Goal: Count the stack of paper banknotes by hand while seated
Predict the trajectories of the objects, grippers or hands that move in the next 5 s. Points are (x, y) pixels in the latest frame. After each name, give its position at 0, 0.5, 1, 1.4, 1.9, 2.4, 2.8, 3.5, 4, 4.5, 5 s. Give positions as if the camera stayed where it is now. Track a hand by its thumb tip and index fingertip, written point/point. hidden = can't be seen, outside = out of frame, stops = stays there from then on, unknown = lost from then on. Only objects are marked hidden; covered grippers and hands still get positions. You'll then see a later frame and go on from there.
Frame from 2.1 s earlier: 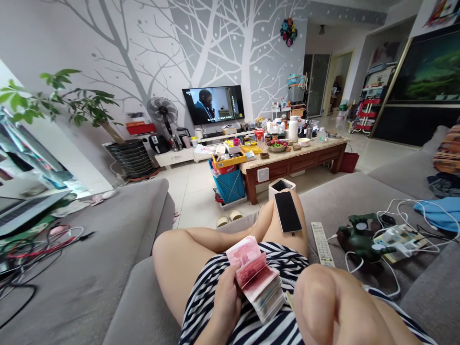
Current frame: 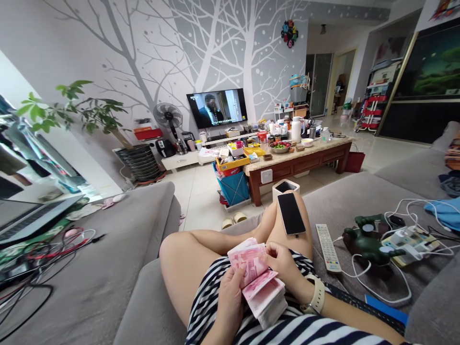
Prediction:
right hand: (258, 254)/(267, 260) (259, 252)/(267, 259) (258, 254)/(263, 258) (259, 251)/(262, 255) (260, 249)/(262, 253) (263, 251)/(266, 260) (262, 258)/(264, 263) (262, 247)/(267, 254) (261, 252)/(268, 260) (262, 252)/(264, 259) (265, 248)/(269, 263)

